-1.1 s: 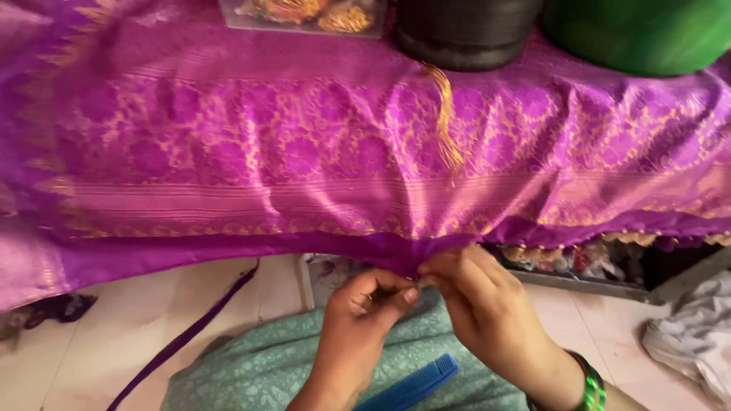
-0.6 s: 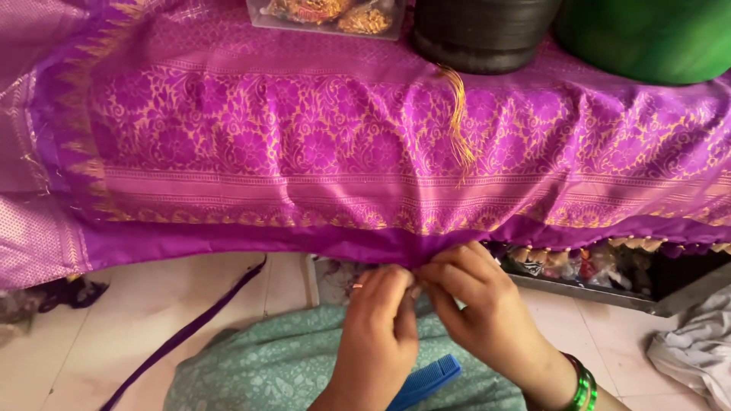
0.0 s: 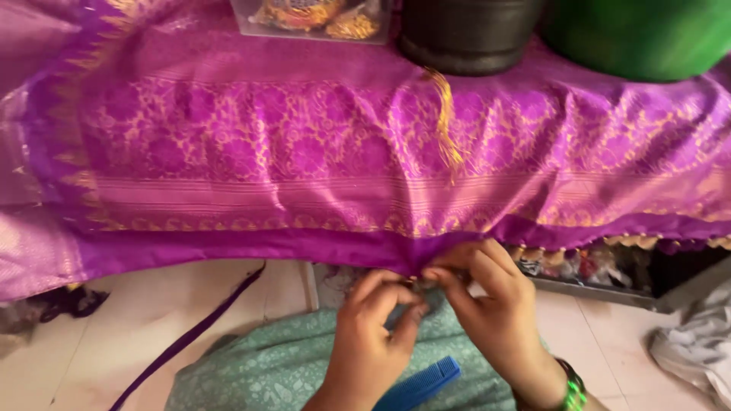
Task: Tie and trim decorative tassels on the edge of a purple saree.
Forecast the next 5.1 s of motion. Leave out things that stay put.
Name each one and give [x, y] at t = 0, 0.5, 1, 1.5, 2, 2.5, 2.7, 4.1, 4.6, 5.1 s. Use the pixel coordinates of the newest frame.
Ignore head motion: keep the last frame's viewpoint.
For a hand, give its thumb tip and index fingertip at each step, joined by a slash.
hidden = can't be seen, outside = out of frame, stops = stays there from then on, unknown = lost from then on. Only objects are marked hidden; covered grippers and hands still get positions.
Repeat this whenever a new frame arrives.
beige tassel with gold bead: [415, 285] [421, 281] [422, 285] [415, 285] [419, 287] [418, 289] [429, 292] [394, 268] [396, 267] [391, 257]
left hand: [419, 307]/[413, 300] [406, 285]/[415, 256] [406, 275]/[405, 274] [414, 293]/[413, 289] [414, 291]/[416, 288] [421, 291]/[412, 283] [426, 295]/[420, 290] [388, 270]/[388, 272] [384, 273]/[385, 275] [375, 268]/[373, 267]
right hand: [432, 270]/[439, 260] [435, 293]/[428, 285] [459, 296]/[430, 283] [442, 302]/[433, 292] [434, 290]/[431, 257] [429, 290]/[424, 271] [447, 290]/[435, 276] unknown

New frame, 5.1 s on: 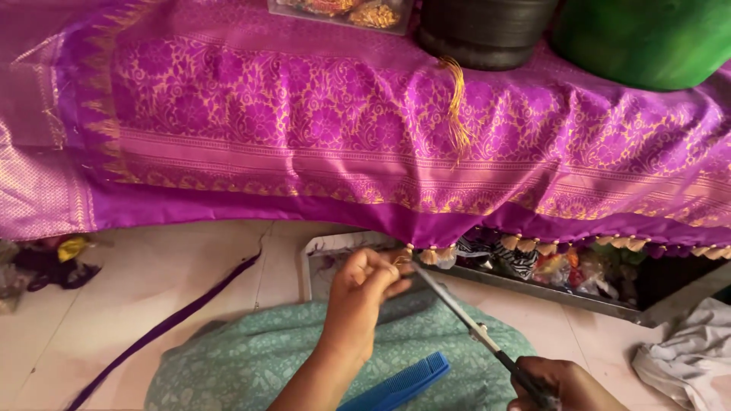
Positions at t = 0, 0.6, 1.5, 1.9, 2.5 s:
black-handled scissors: [480, 333] [522, 309] [461, 272] [461, 269] hidden
beige tassel with gold bead: [405, 258] [406, 252] [409, 248] stops
left hand: [391, 265]/[389, 264] [408, 260]/[416, 264] [402, 264]/[408, 258] [400, 263]/[406, 260] [378, 255]/[390, 258]
right hand: [522, 410]/[535, 397] [556, 388]/[575, 361] [476, 338]/[497, 287] [483, 329]/[511, 300] [462, 405]/[448, 367]

